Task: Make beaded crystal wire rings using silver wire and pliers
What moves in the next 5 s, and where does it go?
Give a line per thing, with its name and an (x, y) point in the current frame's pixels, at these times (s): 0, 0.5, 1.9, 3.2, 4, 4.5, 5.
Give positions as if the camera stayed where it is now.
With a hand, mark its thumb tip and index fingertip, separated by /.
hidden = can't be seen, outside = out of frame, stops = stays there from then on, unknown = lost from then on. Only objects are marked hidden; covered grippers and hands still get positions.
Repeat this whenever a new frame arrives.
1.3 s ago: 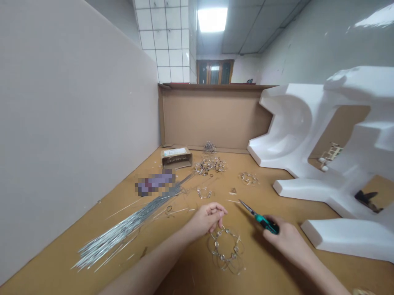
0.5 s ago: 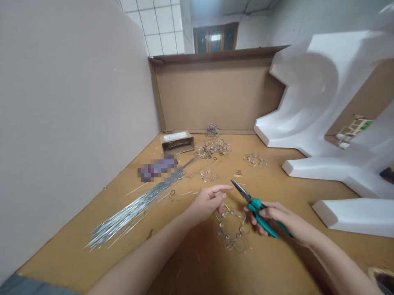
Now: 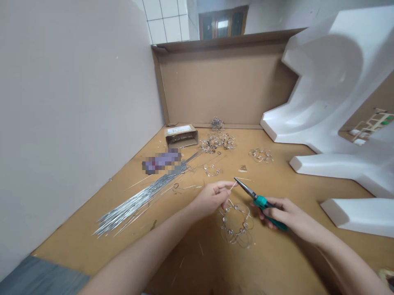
green-handled needle-nose pliers: (260, 202) (258, 202) (267, 203) (262, 212) stops
left hand: (231, 191)/(237, 185) (229, 194)/(237, 188) (228, 198)/(225, 202) (241, 200)/(238, 200) (236, 190)/(234, 191) (239, 195)/(238, 199) (239, 201)/(242, 204)
right hand: (263, 211)/(257, 212) (263, 209)/(263, 206) (271, 208)/(273, 200) (249, 206)/(246, 207) (249, 196)/(250, 206) (244, 198)/(246, 204) (244, 202)/(244, 210)

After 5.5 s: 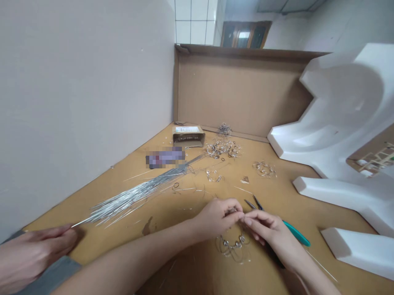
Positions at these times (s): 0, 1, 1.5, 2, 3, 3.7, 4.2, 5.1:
green-handled needle-nose pliers: (275, 227) (275, 227) (275, 227) (275, 227) (270, 225) (311, 231) (278, 237) (277, 235)
left hand: (242, 215)/(242, 218) (245, 214)/(241, 218) (244, 213)/(237, 216) (244, 219)/(236, 223) (243, 215)/(238, 215) (242, 209)/(233, 212) stops
right hand: (244, 219)/(242, 224) (248, 219)/(245, 227) (252, 220)/(248, 222) (250, 219)/(248, 220) (281, 251)/(278, 222) (312, 235)/(305, 217) (307, 237)/(281, 219) (301, 234)/(278, 218)

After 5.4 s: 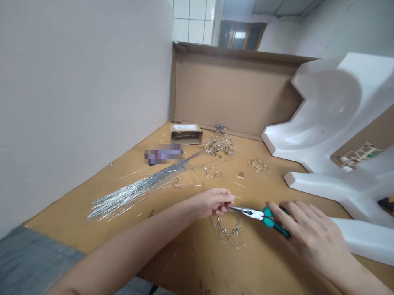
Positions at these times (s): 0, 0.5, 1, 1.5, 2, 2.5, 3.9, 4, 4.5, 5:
green-handled needle-nose pliers: (268, 217) (268, 226) (272, 214) (265, 214) (278, 215) stops
left hand: (236, 198)/(231, 204) (238, 206)/(235, 211) (237, 195)/(232, 200) (238, 198)/(233, 204) (241, 204)/(235, 210) (235, 195)/(232, 201) (233, 195)/(228, 199) (234, 195)/(229, 199) (234, 196)/(230, 201) (239, 198)/(241, 191)
right hand: (284, 219)/(269, 207) (286, 240)/(272, 235) (272, 220)/(274, 215) (264, 217)/(269, 213) (257, 202)/(252, 203) (240, 197)/(238, 200) (243, 204)/(240, 205) (243, 204)/(240, 206) (241, 207)/(239, 210) (243, 204)/(240, 207)

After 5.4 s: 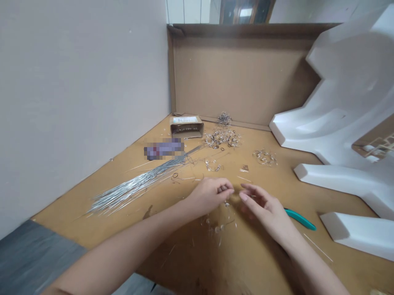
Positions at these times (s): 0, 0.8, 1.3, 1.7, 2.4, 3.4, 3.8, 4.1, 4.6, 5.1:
beaded silver wire ring: (220, 220) (230, 205) (232, 209) (233, 212) (234, 214) (233, 216) (233, 217) (234, 215) (234, 212) (233, 219)
left hand: (233, 191)/(233, 194) (225, 187)/(233, 177) (230, 194)/(241, 194) (232, 197)/(237, 199) (229, 203)/(231, 204) (229, 195)/(230, 199) (228, 197)/(226, 202) (228, 198)/(224, 204) (231, 192)/(229, 195) (234, 201)/(228, 200)
right hand: (241, 195)/(239, 190) (240, 195)/(237, 197) (242, 197)/(244, 202) (240, 200)/(242, 206) (240, 200)/(243, 205) (240, 205)/(240, 210) (239, 204)/(241, 211) (240, 202)/(242, 210) (242, 200)/(241, 205) (241, 206)/(239, 208)

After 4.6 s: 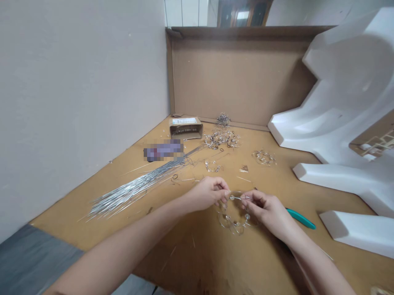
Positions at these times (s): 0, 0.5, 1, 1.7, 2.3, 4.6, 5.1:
green-handled needle-nose pliers: (284, 215) (284, 215) (284, 215) (273, 211) (275, 211) (289, 227) (292, 236)
beaded silver wire ring: (234, 212) (233, 219) (228, 217) (229, 217) (227, 218) (241, 205) (233, 203)
left hand: (231, 193)/(229, 195) (234, 201)/(228, 201) (235, 186)/(232, 193) (233, 186)/(228, 190) (234, 187)/(229, 190) (234, 181)/(236, 193) (230, 181)/(232, 191)
right hand: (242, 200)/(241, 205) (241, 206)/(239, 209) (238, 204)/(237, 206) (283, 236)/(284, 209) (282, 223)/(281, 213) (297, 242)/(295, 238) (297, 255)/(292, 236)

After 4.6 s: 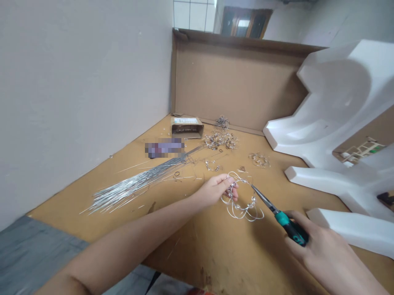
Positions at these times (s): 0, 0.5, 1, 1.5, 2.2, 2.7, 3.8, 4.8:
green-handled needle-nose pliers: (283, 219) (285, 226) (269, 216) (266, 217) (268, 218) (275, 220) (274, 214) (274, 214)
beaded silver wire ring: (242, 199) (234, 197) (234, 206) (235, 209) (234, 211) (231, 208) (235, 207) (243, 201)
left hand: (237, 178)/(238, 189) (233, 178)/(234, 187) (233, 183)/(235, 192) (232, 182)/(233, 193) (234, 185)/(230, 196) (233, 186)/(230, 197) (235, 185)/(235, 193) (236, 189)/(234, 186)
right hand: (288, 232)/(286, 229) (288, 243)/(284, 227) (276, 227)/(274, 218) (272, 226)/(273, 213) (278, 232)/(274, 224) (281, 237)/(270, 238) (245, 191)/(240, 192) (257, 188)/(253, 188)

